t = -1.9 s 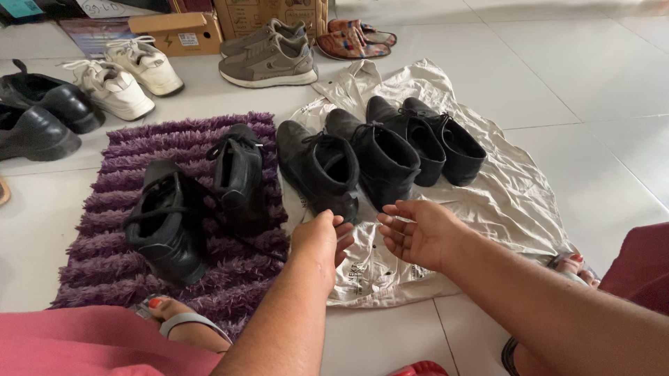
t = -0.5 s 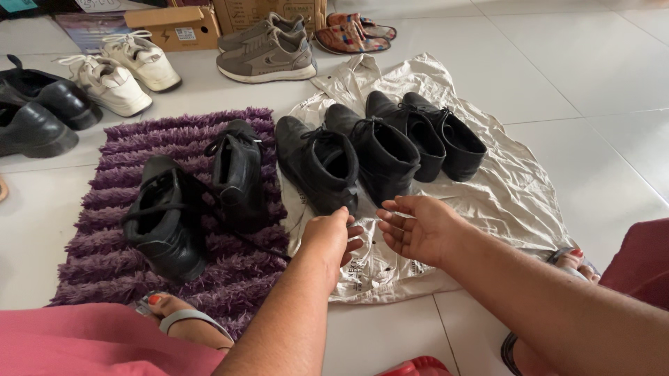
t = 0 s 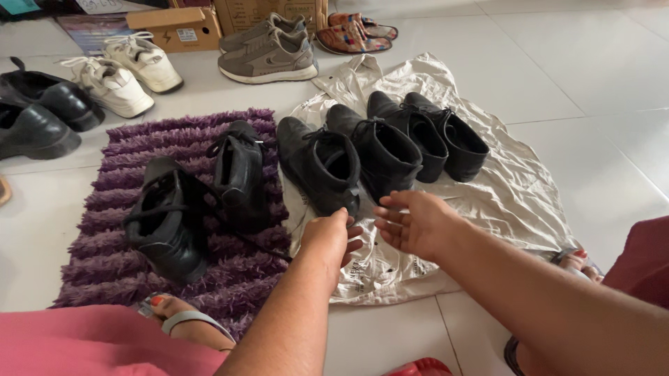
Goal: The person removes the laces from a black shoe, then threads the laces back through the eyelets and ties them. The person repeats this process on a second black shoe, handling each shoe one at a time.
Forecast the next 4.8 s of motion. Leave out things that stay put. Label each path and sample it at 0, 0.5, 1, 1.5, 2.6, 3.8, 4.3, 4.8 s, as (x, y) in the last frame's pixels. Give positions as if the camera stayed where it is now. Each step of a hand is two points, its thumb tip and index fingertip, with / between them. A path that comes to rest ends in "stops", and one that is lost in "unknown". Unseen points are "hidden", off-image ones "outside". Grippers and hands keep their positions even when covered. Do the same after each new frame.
black leather ankle shoe: (320, 167) (322, 166) (325, 169) (340, 191) (453, 247) (424, 251) (427, 243) (427, 251)
black shoelace: (317, 135) (316, 134) (317, 136) (341, 167) (461, 238) (441, 248) (434, 244) (413, 244)
left hand: (342, 212)/(353, 220) (335, 208)/(345, 216) (325, 193)/(327, 199) (339, 214)/(320, 190) (388, 229)/(425, 217) (458, 256)/(420, 246) (420, 250)/(427, 246) (393, 248)/(401, 248)
right hand: (395, 194)/(385, 203) (348, 162)/(359, 174) (357, 176)/(361, 163) (364, 234)/(378, 215) (515, 214)/(499, 250) (479, 247)/(477, 271) (509, 233)/(487, 262) (486, 188)/(466, 198)

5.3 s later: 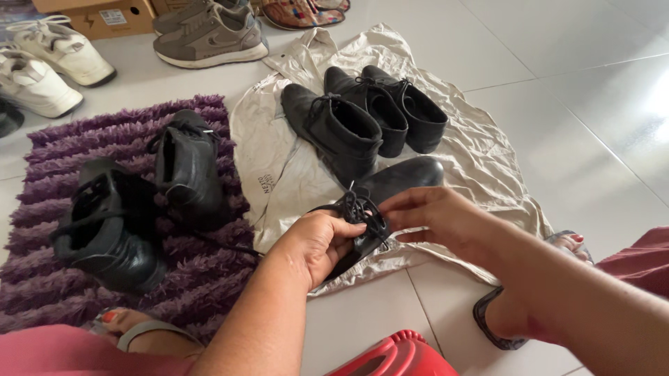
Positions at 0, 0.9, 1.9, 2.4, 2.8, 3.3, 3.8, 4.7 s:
black leather ankle shoe: (371, 212) (371, 212) (379, 224) (382, 223) (377, 222) (375, 221) (377, 221) (372, 228)
black shoelace: (362, 209) (361, 211) (377, 221) (374, 219) (367, 217) (369, 218) (383, 219) (363, 217)
left hand: (360, 224)/(365, 213) (326, 204)/(354, 216) (335, 205)/(365, 219) stops
right hand: (393, 214)/(383, 210) (371, 245)/(374, 234) (426, 178)/(418, 184) (458, 165)/(452, 165) (379, 205)/(385, 217) (381, 211)/(383, 215) (429, 169)/(425, 172) (373, 198)/(375, 219)

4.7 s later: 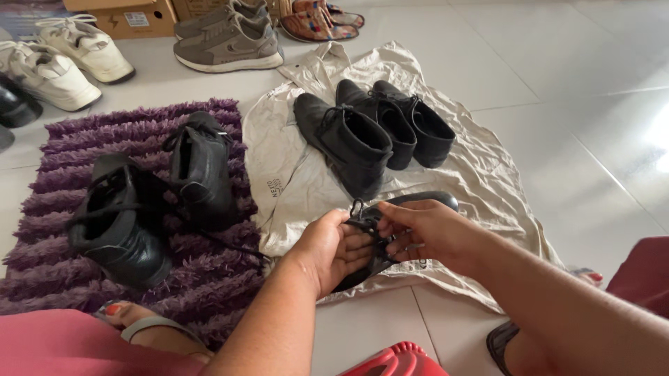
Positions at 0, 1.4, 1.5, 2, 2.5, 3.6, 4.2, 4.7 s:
black shoelace: (371, 225) (371, 225) (373, 227) (384, 227) (382, 229) (383, 219) (387, 226) (391, 223)
right hand: (382, 206)/(382, 227) (376, 229)/(377, 234) (384, 221)/(381, 229) (400, 202)/(399, 206) (396, 202)/(399, 214) (413, 184)/(397, 189) (401, 198)/(390, 210) (419, 190)/(410, 196)

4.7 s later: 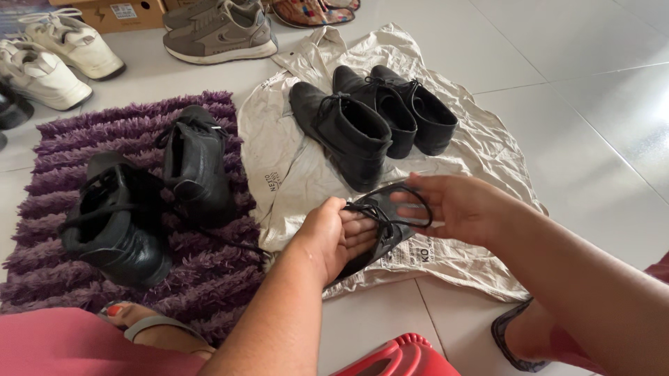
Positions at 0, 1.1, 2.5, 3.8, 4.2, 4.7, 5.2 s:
black shoelace: (391, 214) (378, 216) (379, 217) (389, 216) (386, 230) (398, 223) (391, 221)
right hand: (418, 179)/(410, 185) (397, 222)/(392, 223) (386, 217)/(386, 219) (422, 205)/(429, 201) (378, 221)/(380, 207) (428, 192)/(433, 193) (405, 193)/(405, 202)

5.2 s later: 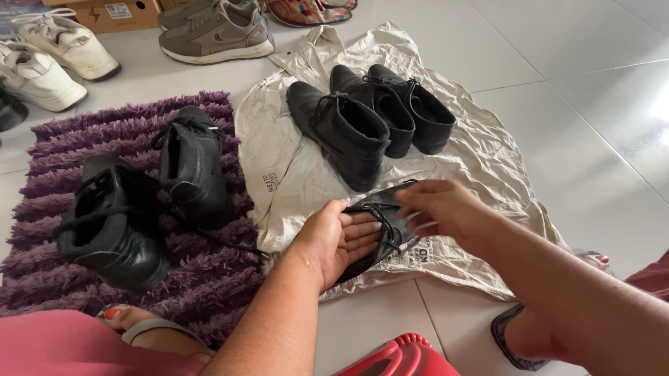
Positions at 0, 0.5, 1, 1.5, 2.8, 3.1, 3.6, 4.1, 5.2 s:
black shoelace: (388, 222) (388, 223) (387, 224) (382, 220) (385, 207) (385, 210) (386, 219) stops
left hand: (341, 200)/(375, 217) (345, 197)/(373, 217) (387, 249)/(377, 227) (378, 242)/(361, 214) (380, 245)/(382, 225) (383, 245)/(385, 226) (381, 245)/(383, 226) (380, 245)/(381, 227) (385, 250)/(365, 216)
right hand: (402, 194)/(402, 203) (399, 204)/(400, 225) (402, 214)/(395, 227) (390, 208)/(387, 220) (402, 191)/(396, 192) (397, 199)/(394, 205) (389, 203)/(393, 206) (387, 211)/(391, 214) (381, 214)/(378, 212)

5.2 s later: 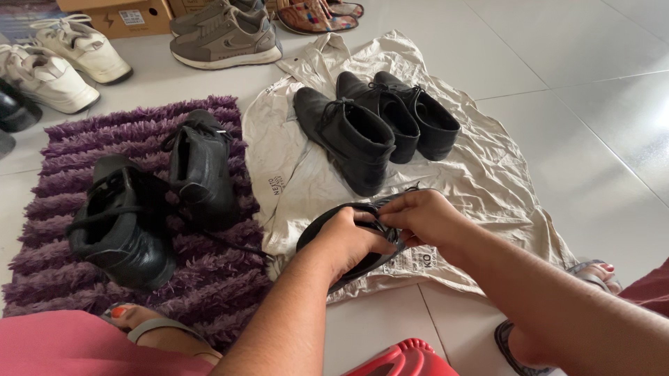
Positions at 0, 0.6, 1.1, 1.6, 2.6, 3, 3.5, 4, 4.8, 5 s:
black shoelace: (388, 226) (388, 219) (387, 226) (389, 218) (396, 223) (398, 231) (405, 231) (402, 243) (403, 245) (395, 231)
left hand: (390, 254)/(370, 220) (390, 251)/(367, 216) (391, 255)/(374, 217) (389, 253)/(365, 214) (391, 254)/(368, 215) (392, 254)/(380, 215) (390, 252)/(381, 227) (394, 262)/(388, 248) (396, 262)/(394, 247) (394, 260)/(384, 239)
right hand: (386, 219)/(383, 216) (403, 213)/(401, 211) (382, 219)/(382, 220) (421, 212)/(425, 212) (419, 208)/(419, 211) (395, 216)/(400, 207) (420, 200)/(425, 200) (392, 221)/(395, 235) (388, 225)/(391, 237) (393, 198)/(391, 208)

